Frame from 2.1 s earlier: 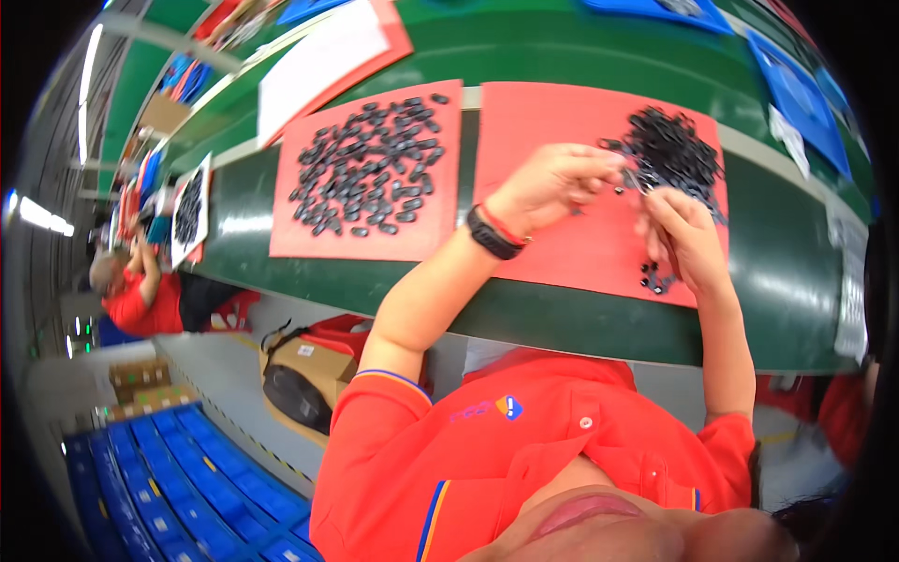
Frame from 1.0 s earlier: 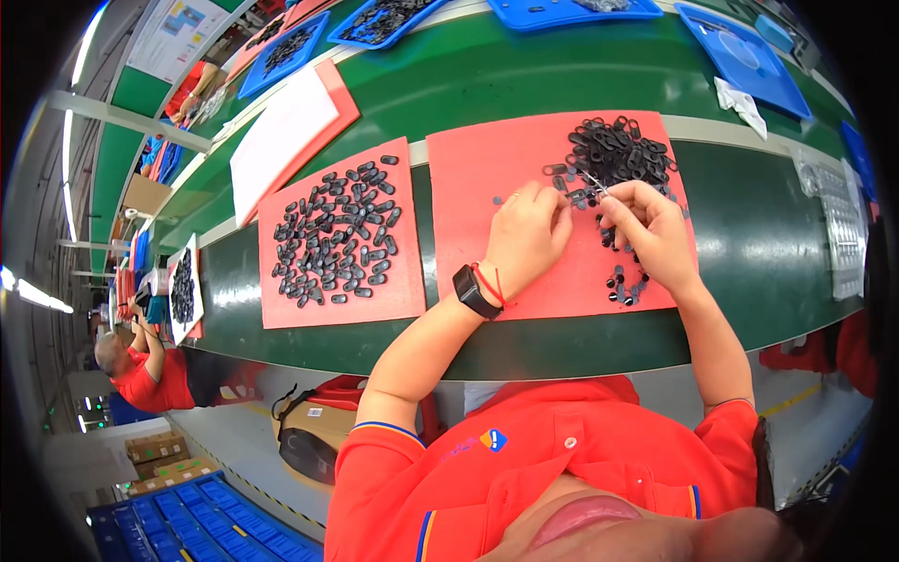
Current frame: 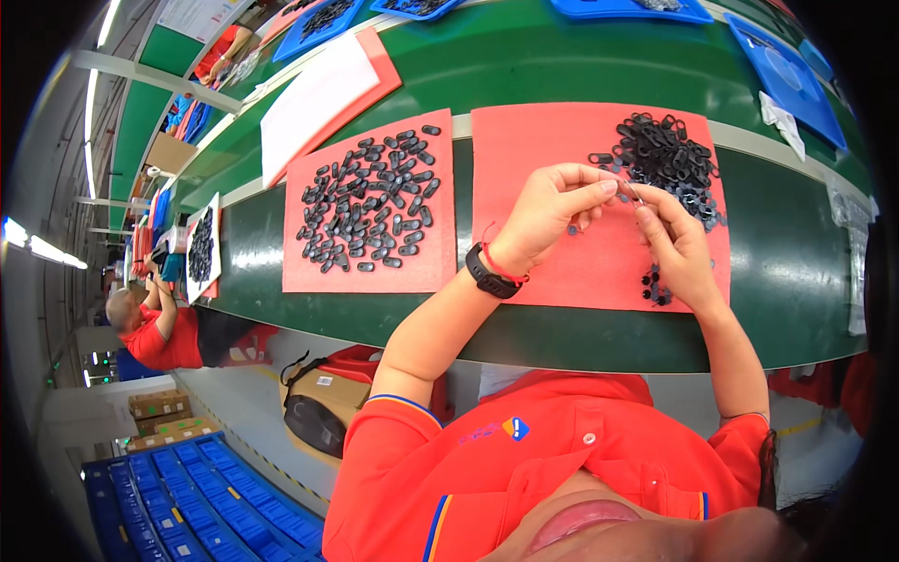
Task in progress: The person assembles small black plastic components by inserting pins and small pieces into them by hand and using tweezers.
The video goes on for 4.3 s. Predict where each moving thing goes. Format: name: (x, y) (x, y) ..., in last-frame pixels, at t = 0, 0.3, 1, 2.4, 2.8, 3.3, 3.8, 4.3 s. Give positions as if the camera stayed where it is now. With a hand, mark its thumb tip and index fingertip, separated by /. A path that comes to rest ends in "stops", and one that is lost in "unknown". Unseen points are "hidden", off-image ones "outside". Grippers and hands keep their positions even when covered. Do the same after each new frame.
metal tweezers: (638, 200) (641, 196) (631, 190) hidden hidden hidden (776, 226) (765, 199)
small translucent pink strip: (624, 188) (624, 178) (613, 183) (608, 199) (608, 197) (710, 128) hidden hidden
left hand: (609, 183)/(618, 184) (606, 178)/(613, 175) (600, 177)/(607, 180) (585, 190)/(582, 207) (582, 190)/(584, 201) (571, 177)/(588, 173) (593, 178)/(597, 178) (639, 198)/(633, 200)
right hand: (642, 211)/(628, 187) (644, 209)/(630, 187) (640, 209)/(627, 181) (629, 219)/(616, 215) (634, 214)/(623, 198) (711, 147)/(712, 143) (748, 165)/(753, 168) (656, 199)/(658, 201)

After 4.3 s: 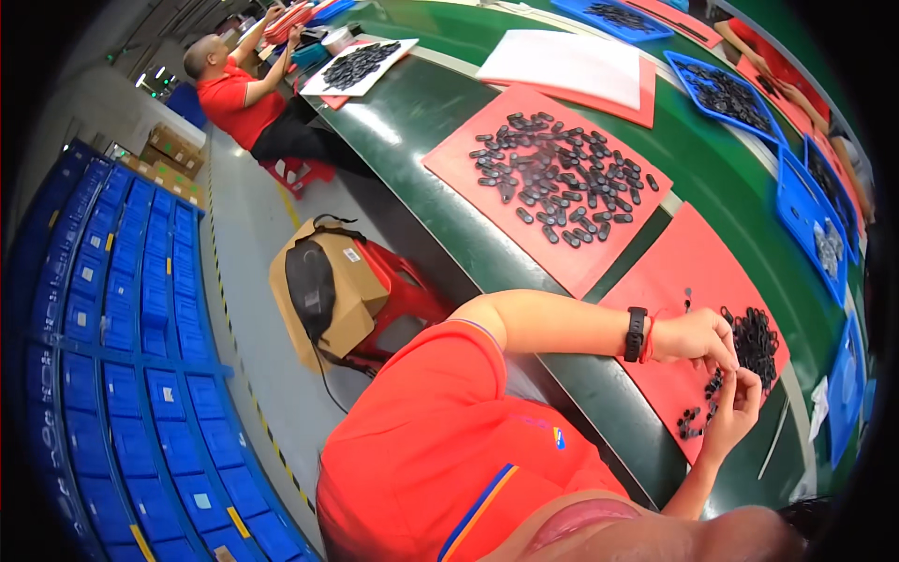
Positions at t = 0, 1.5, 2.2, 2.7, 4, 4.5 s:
black oval plastic frame: hidden (712, 334) (712, 350) (708, 356) stops
left hand: (731, 362)/(726, 360) (719, 327)/(721, 321) (712, 343)/(714, 337) (709, 350)/(709, 346) stops
right hand: (732, 373)/(732, 376) (731, 366)/(727, 361) (713, 367)/(714, 368) (712, 366)/(713, 368) (711, 365)/(711, 374) (713, 365)/(713, 364)

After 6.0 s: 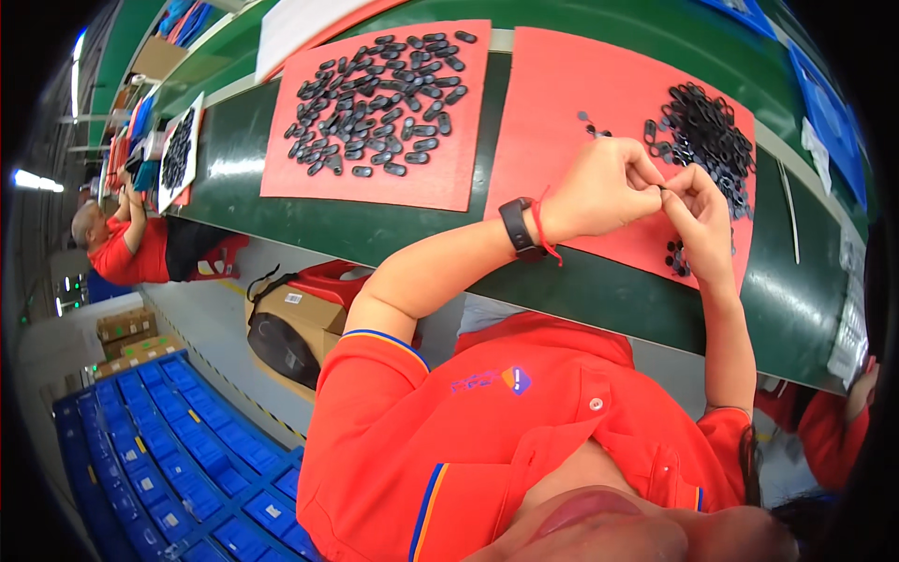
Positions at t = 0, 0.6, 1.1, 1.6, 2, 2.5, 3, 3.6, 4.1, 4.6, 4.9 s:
black oval plastic frame: (650, 131) (650, 131) (650, 131) (633, 130) (619, 129) (626, 118) (624, 121) (637, 165) stops
left hand: (658, 189)/(651, 184) (366, 60)/(356, 59) (605, 124)/(604, 117) (643, 134)/(636, 115) (615, 121)/(616, 112) (617, 120)/(615, 110) (617, 118)/(617, 108) (630, 156)/(633, 149) (630, 159)/(634, 154) (632, 165)/(636, 159) (635, 167)/(636, 161)
right hand: (664, 189)/(668, 191) (662, 174)/(660, 163) (642, 172)/(639, 153) (612, 198)/(611, 185) (616, 203)/(611, 185) (668, 178)/(667, 169) (633, 177)/(638, 166) (672, 173)/(669, 164) (667, 178)/(663, 163) (657, 179)/(663, 178) (658, 180)/(662, 180)

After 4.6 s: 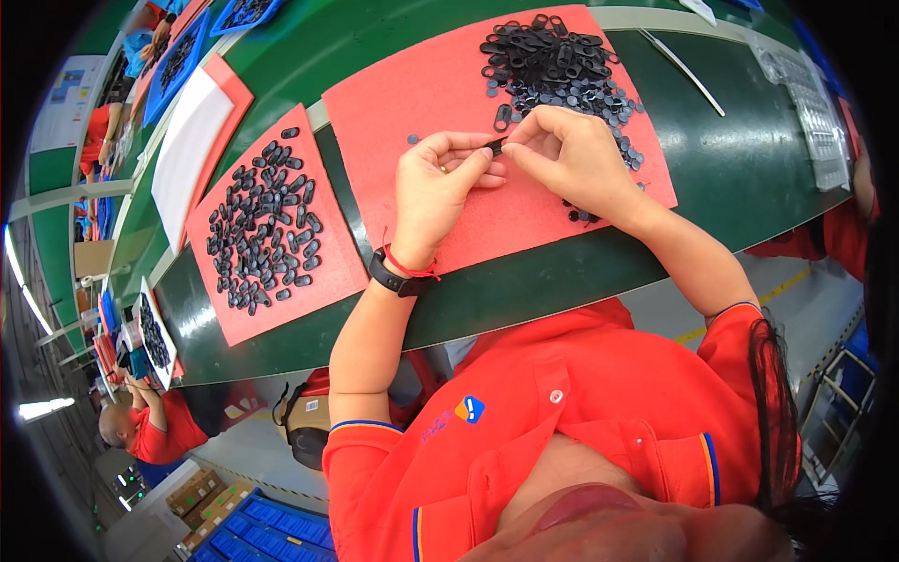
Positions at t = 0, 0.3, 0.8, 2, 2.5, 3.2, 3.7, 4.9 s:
black oval plastic frame: (503, 117) (503, 117) (503, 117) (503, 117) (503, 117) (503, 117) (503, 117) (468, 149)
left hand: (486, 150)/(489, 139) (489, 150)/(490, 141) (488, 150)/(489, 141) (499, 160)/(503, 151) (500, 157)/(500, 152) (263, 179)/(261, 171) (470, 118)/(457, 109) (467, 152)/(467, 144)
right hand: (516, 147)/(523, 140) (516, 147)/(525, 142) (514, 145)/(521, 139) (513, 159)/(521, 161) (517, 155)/(524, 155) (520, 121)/(516, 113) (529, 108)/(522, 96) (497, 138)/(494, 126)

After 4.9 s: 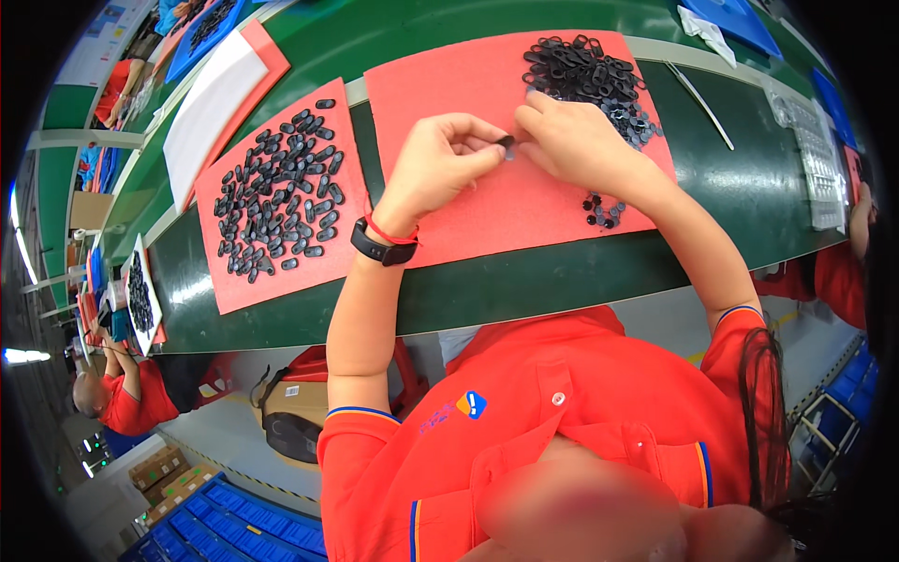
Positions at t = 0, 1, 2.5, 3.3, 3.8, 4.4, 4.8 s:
black oval plastic frame: (503, 143) (502, 115) (539, 153) (521, 133) (528, 135) (530, 141) (530, 144)
left hand: (501, 146)/(500, 140) (504, 123)/(498, 115) (530, 152)/(528, 140) (511, 133)/(508, 118) (516, 140)/(517, 128) (519, 143)/(519, 133) (523, 147)/(524, 137)
right hand: (527, 140)/(526, 128) (571, 136)/(564, 125) (550, 139)/(547, 132) (542, 143)/(547, 141) (546, 140)/(553, 140) (543, 142)/(555, 143) (539, 149)/(541, 145)

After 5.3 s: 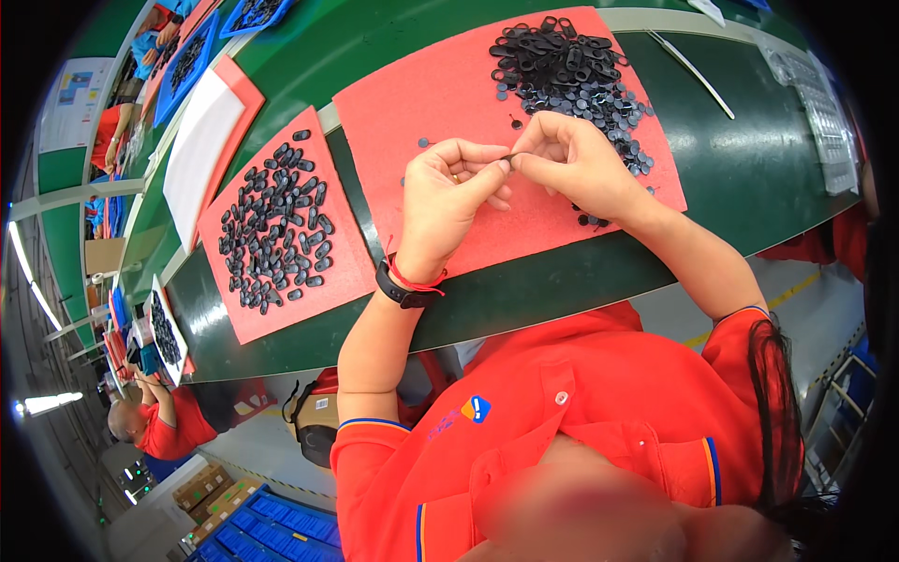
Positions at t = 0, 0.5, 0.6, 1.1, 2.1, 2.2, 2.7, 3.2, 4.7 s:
black oval plastic frame: (507, 162) (525, 164) (513, 168) (260, 193) hidden hidden hidden hidden hidden
black oval plastic frame: hidden hidden hidden hidden hidden hidden (474, 148) (496, 140) (503, 151)
left hand: (505, 162)/(504, 150) (512, 167)/(509, 158) (494, 165)/(493, 156) (256, 195)/(251, 193) (501, 72)/(485, 66) (504, 75)/(488, 71) (469, 136)/(467, 128) (482, 138)/(482, 132) unknown
right hand: (518, 159)/(523, 157) (526, 164)/(534, 162) (524, 163)/(530, 163) (504, 161)/(481, 142) (507, 204)/(514, 189) (507, 205)/(514, 190) (529, 195)/(531, 186) (528, 174)/(524, 168) (519, 145)/(524, 141)

